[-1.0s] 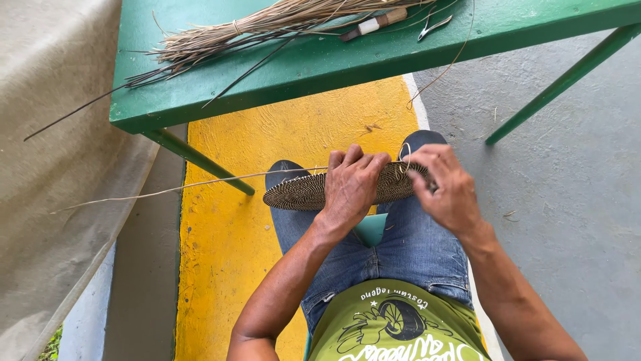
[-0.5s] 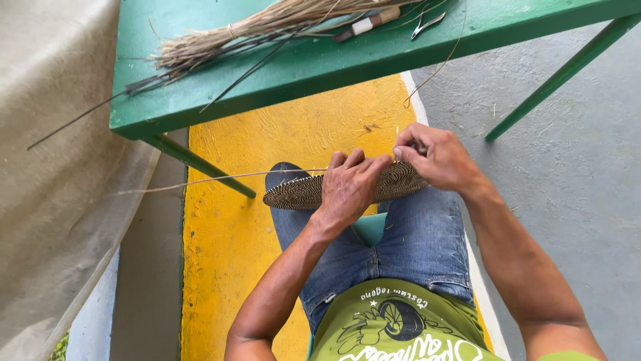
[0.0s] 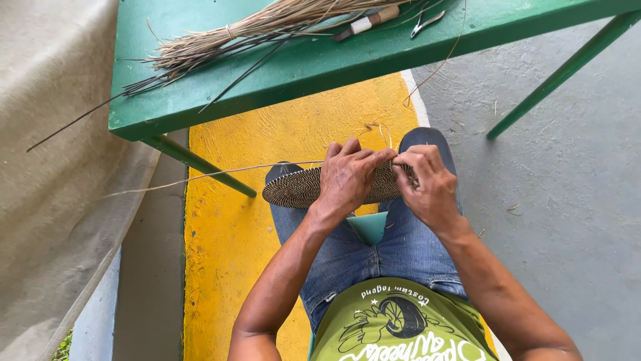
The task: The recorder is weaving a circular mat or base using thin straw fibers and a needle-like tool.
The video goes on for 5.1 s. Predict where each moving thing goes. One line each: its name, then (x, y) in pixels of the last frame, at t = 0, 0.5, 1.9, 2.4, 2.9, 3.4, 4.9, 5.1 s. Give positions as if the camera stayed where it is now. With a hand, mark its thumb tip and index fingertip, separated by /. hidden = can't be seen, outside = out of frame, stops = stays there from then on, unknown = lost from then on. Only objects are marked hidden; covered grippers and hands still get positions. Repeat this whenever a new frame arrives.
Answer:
needle-like awl tool: (410, 173) (426, 176) (417, 159) (413, 166) (429, 171) (410, 151) (447, 175) (428, 160)
thin pale weaving fiber: (388, 140) (391, 152) (404, 167) (400, 166) (396, 155) (392, 150) (403, 168) (398, 165)
left hand: (377, 167)/(394, 152) (377, 167)/(392, 152) (379, 177)/(381, 161) (376, 179)/(381, 171) (377, 170)/(377, 164) (374, 175)/(385, 160) (378, 169)/(386, 155) (379, 169)/(375, 164)
right hand: (395, 166)/(400, 157) (402, 164)/(404, 160) (398, 156)/(397, 151) (393, 164)/(393, 151) (406, 161)/(409, 147) (390, 149)/(393, 143) (419, 160)/(424, 155) (406, 147)/(401, 138)

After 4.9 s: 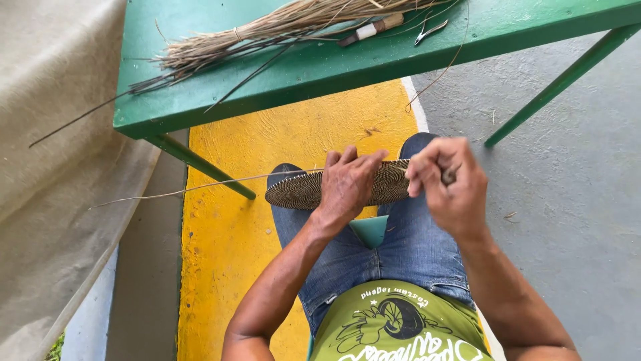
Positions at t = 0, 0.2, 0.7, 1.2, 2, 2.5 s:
needle-like awl tool: (446, 176) (427, 162) (414, 162) (411, 167) (424, 170) hidden
thin pale weaving fiber: (403, 169) (398, 167) (398, 170) (394, 167) (388, 156) (386, 144)
left hand: (378, 171)/(385, 157) (379, 171)/(374, 166) (371, 178)/(369, 173) (369, 179)/(370, 171) (372, 168)/(373, 161) (376, 165)/(372, 161)
right hand: (418, 162)/(424, 157) (405, 149)/(400, 140) (394, 159)/(393, 155) (388, 165)/(388, 152) (402, 160)/(404, 148) (383, 166)/(388, 161)

